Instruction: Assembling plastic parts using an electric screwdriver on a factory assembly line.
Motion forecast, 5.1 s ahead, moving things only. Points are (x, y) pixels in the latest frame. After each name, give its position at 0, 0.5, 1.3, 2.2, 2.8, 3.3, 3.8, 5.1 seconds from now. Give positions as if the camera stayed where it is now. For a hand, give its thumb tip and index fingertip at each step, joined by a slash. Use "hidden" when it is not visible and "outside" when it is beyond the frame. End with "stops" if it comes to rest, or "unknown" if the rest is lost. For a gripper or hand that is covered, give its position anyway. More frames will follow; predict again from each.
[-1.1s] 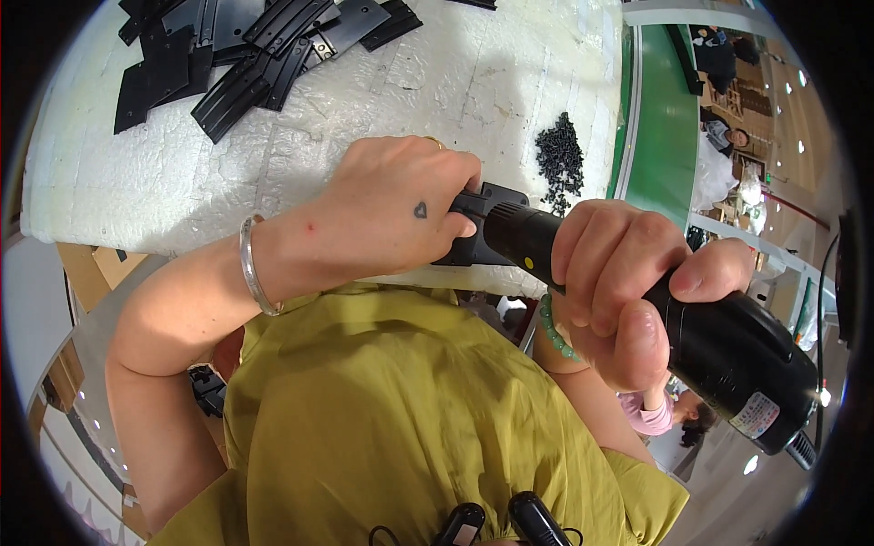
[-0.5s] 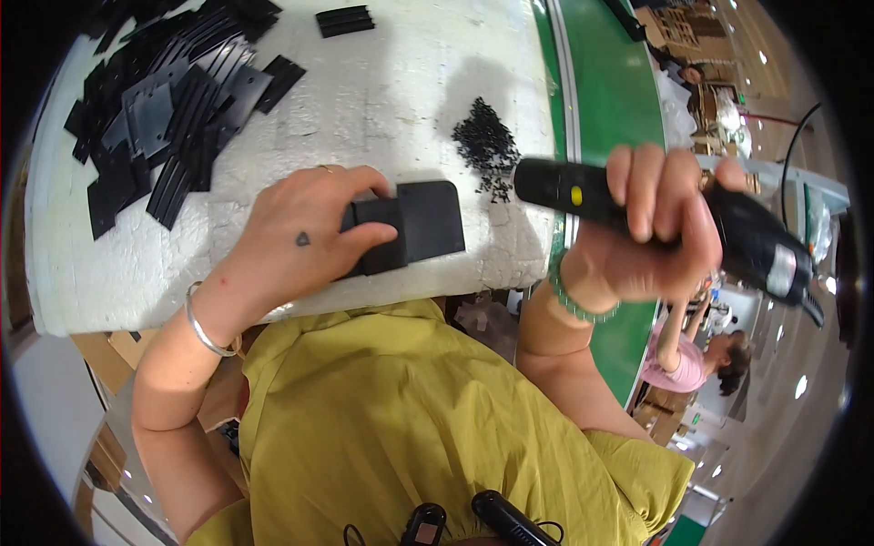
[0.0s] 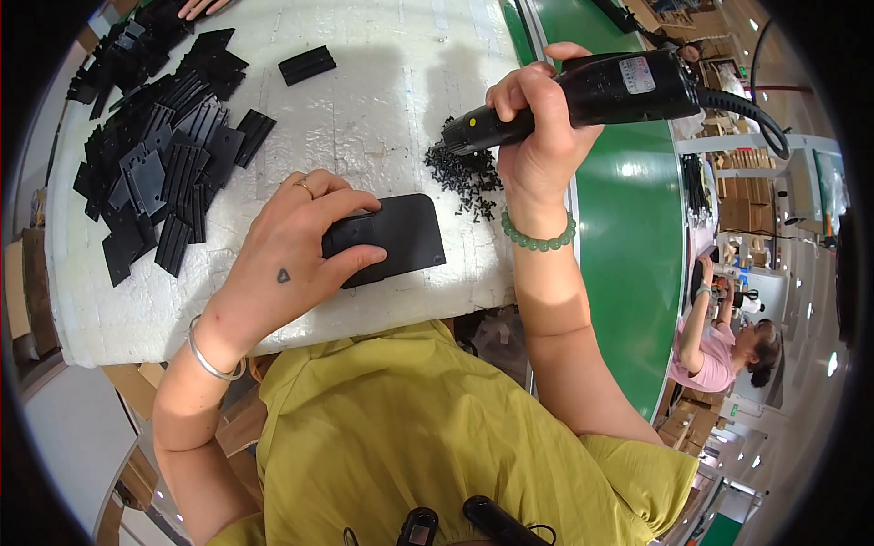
black electric screwdriver: (574, 98) (647, 131) (688, 246) (553, 343) (498, 366) (514, 327) (488, 246) (472, 212)
left hand: (367, 253)/(367, 208) (434, 155)/(443, 139) (451, 180)/(447, 161) (364, 252)/(349, 195) (364, 254)/(344, 214) (356, 240)/(336, 194) (333, 278)/(337, 212) (165, 401)/(176, 397)
right hand: (527, 73)/(551, 49) (606, 105)/(627, 75) (730, 251)/(776, 195) (476, 380)/(563, 322) (382, 395)/(440, 362) (408, 356)/(474, 284) (388, 307)/(399, 193) (414, 241)/(413, 192)

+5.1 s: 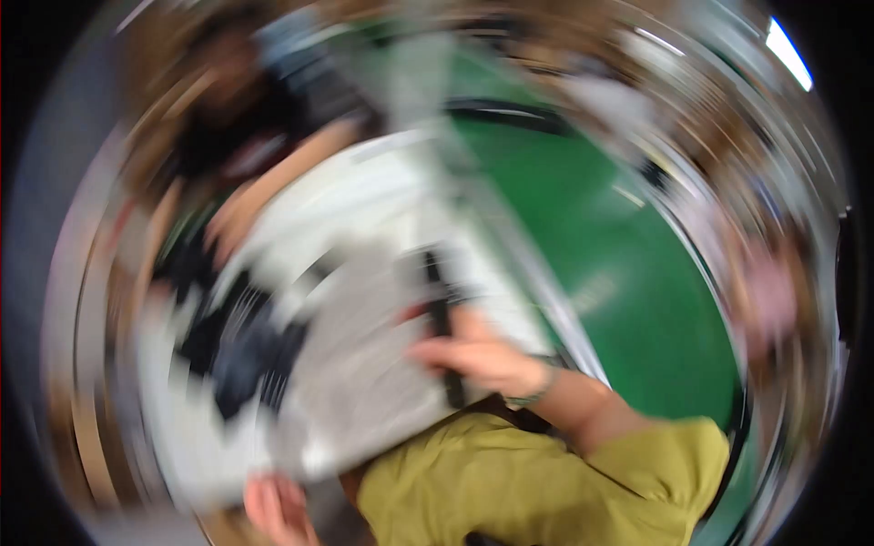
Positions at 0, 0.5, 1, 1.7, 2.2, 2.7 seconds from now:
black electric screwdriver: (440, 321) (531, 298) (494, 270) (518, 276) stops
left hand: (275, 483)/(284, 481) (453, 446)/(453, 443) (448, 409)/(450, 409) (455, 378)/(457, 383) (481, 407)/(482, 416) (480, 404)/(483, 416)
right hand: (416, 348)/(412, 322) (507, 285)/(523, 262) (479, 279)/(495, 255) (462, 319)/(476, 296) (520, 464)/(527, 452) (517, 417)/(518, 404)

